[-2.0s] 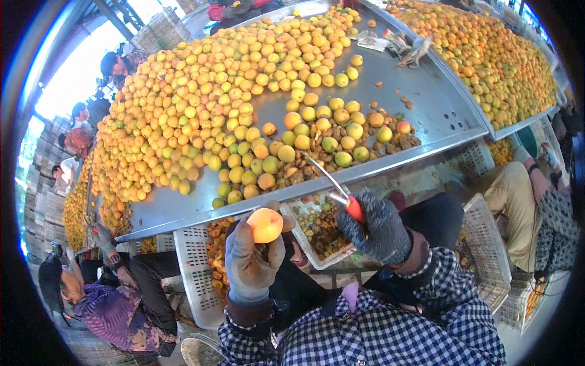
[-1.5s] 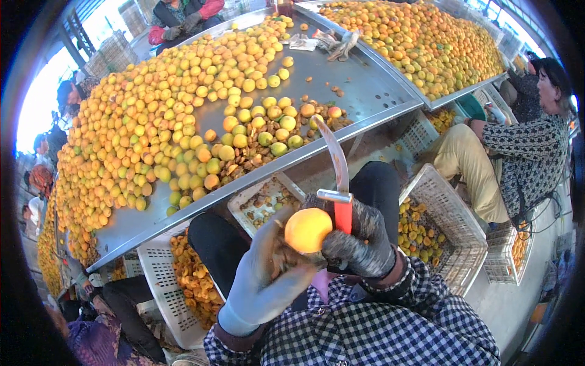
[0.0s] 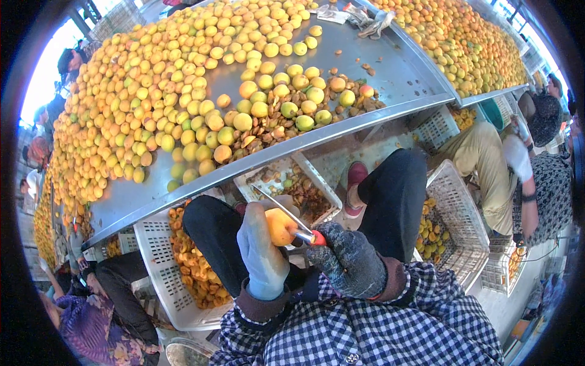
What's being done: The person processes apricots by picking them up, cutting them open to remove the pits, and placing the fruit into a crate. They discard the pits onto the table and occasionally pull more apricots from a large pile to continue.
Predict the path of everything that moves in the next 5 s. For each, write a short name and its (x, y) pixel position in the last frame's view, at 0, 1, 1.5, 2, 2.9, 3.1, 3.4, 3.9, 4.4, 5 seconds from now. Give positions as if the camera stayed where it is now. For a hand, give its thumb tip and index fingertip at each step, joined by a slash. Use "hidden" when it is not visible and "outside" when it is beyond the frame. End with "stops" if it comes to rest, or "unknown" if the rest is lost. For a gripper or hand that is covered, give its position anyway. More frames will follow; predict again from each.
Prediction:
red-handled curved knife: (306, 234) (275, 217) (298, 242) (305, 234) (295, 199) (278, 177) (257, 143) (281, 114) (275, 83) (346, 45)
orange apricot: (279, 227) (252, 224) (270, 227) (276, 222) (264, 191) (254, 161) (240, 132) (266, 114) (259, 108) (253, 100)
left hand: (248, 210)/(282, 204) (214, 200)/(234, 192) (213, 211)/(264, 192) (231, 231)/(270, 189) (231, 196)/(257, 167) (226, 155)/(247, 139) (238, 117)/(241, 116) (258, 107)/(264, 105) (257, 107)/(264, 89) (256, 97)/(252, 82)
right hand: (306, 258)/(313, 236) (286, 242)/(270, 241) (299, 263)/(309, 247) (308, 259)/(297, 240) (298, 234)/(309, 206) (291, 197)/(297, 172) (274, 164)/(277, 151) (286, 121)/(294, 128) (271, 98)/(275, 92) (324, 53)/(317, 58)

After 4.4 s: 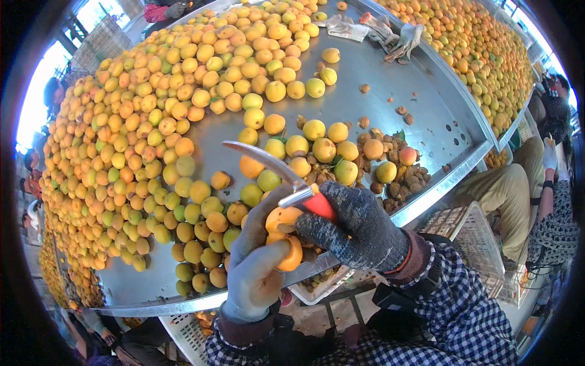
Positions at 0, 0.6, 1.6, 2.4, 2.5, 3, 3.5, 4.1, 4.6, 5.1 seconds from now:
red-handled curved knife: (303, 192) (422, 140) (426, 220) (385, 192) (393, 184) (390, 203) (400, 161) (380, 143) (383, 201) outside
orange apricot: (284, 236) (273, 224) (296, 236) (288, 230) (281, 234) (262, 259) hidden hidden hidden hidden
orange apricot: (251, 166) (251, 166) (251, 166) (251, 166) (251, 166) (251, 166) (251, 166) (245, 159) (273, 338) outside
brown apricot pit: hidden (266, 206) (294, 223) (281, 205) hidden hidden hidden hidden hidden hidden
left hand: (283, 242)/(284, 193) (278, 228)/(263, 179) (297, 243)/(278, 191) (288, 210)/(281, 185) (268, 206)/(282, 191) (255, 242)/(259, 221) (184, 334)/(154, 327) (259, 164)/(239, 153) (273, 345)/(251, 295) outside/(338, 348)
right hand: (302, 228)/(304, 206) (389, 155)/(372, 154) (370, 229)/(365, 213) (331, 196)/(332, 200) (343, 189)/(342, 189) (344, 202)/(354, 181) (383, 176)/(374, 172) (374, 166)/(383, 155) (374, 230)/(385, 215) outside

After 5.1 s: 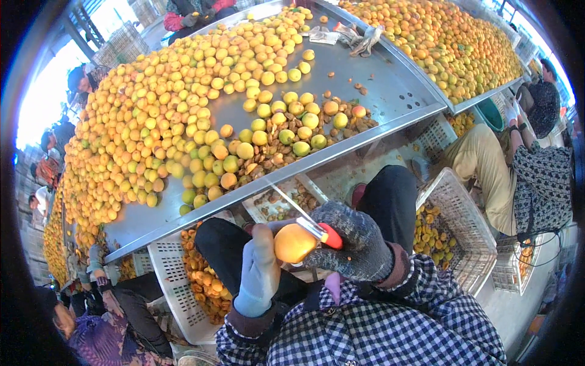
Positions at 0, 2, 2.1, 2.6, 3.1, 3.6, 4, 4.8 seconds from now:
red-handled curved knife: (319, 230) (290, 251) (292, 246) (307, 259) (310, 248) (309, 222) (288, 201) (274, 149)
orange apricot: (294, 243) (275, 248) (271, 247) (278, 243) (284, 238) (271, 215) (261, 195) (252, 139)
left hand: (275, 233)/(289, 224) (256, 230)/(276, 225) (255, 229)/(273, 223) (227, 225)/(283, 216) (258, 252)/(278, 208) (251, 231)/(272, 198) (247, 200)/(260, 181) (258, 131)/(257, 127)
right hand: (308, 263)/(305, 222) (288, 269)/(293, 252) (289, 267)/(292, 252) (309, 276)/(319, 261) (316, 265)/(305, 252) (310, 250)/(303, 236) (294, 232)/(297, 215) (276, 159)/(286, 149)

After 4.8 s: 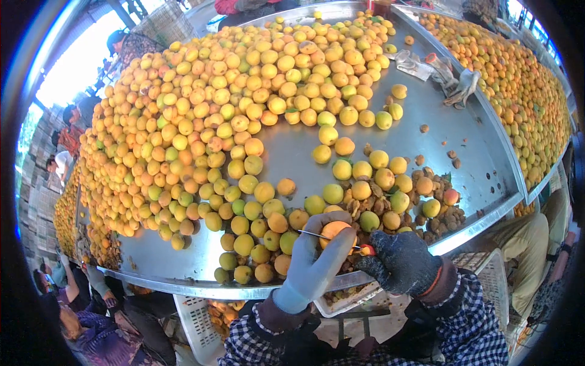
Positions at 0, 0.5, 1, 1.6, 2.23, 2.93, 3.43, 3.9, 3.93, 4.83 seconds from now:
red-handled curved knife: (358, 247) (346, 244) (324, 242) (343, 241) (365, 244) (355, 239) (358, 246) (362, 237) stops
orange apricot: (336, 237) (321, 230) (311, 234) (329, 235) (343, 243) (332, 227) (337, 240) (333, 228) (331, 229) (342, 230)
left hand: (350, 235)/(346, 220) (321, 238)/(313, 205) (306, 221)/(309, 215) (331, 227)/(328, 214) (328, 241)/(334, 217) (318, 232)/(334, 211) (340, 228)/(338, 217) (327, 237)/(330, 209) (324, 240)/(327, 211) (342, 233)/(344, 215)
right hand: (360, 267)/(373, 248) (341, 262)/(360, 254) (335, 258)/(348, 243) (353, 254)/(361, 242) (366, 262)/(377, 246) (350, 260)/(363, 244) (357, 266)/(370, 247) (358, 256)/(368, 242) (356, 258)/(366, 243) (361, 257)/(374, 243)

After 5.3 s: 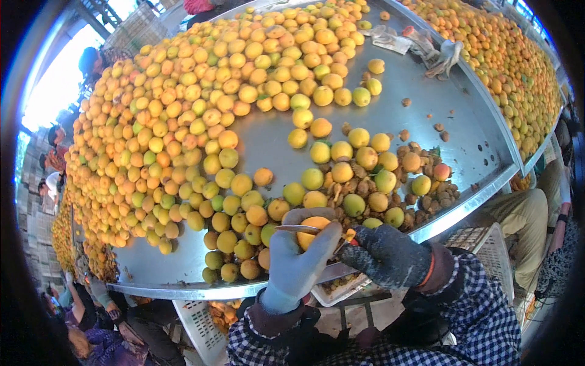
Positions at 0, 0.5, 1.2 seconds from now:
red-handled curved knife: (346, 238) (368, 211) (351, 173)
orange apricot: (314, 234) (295, 238) (324, 224)
left hand: (335, 226)/(325, 212) (291, 232)/(300, 200) (311, 227)/(306, 206)
right hand: (345, 259)/(339, 252) (345, 255)/(348, 219) (334, 220)/(339, 203)

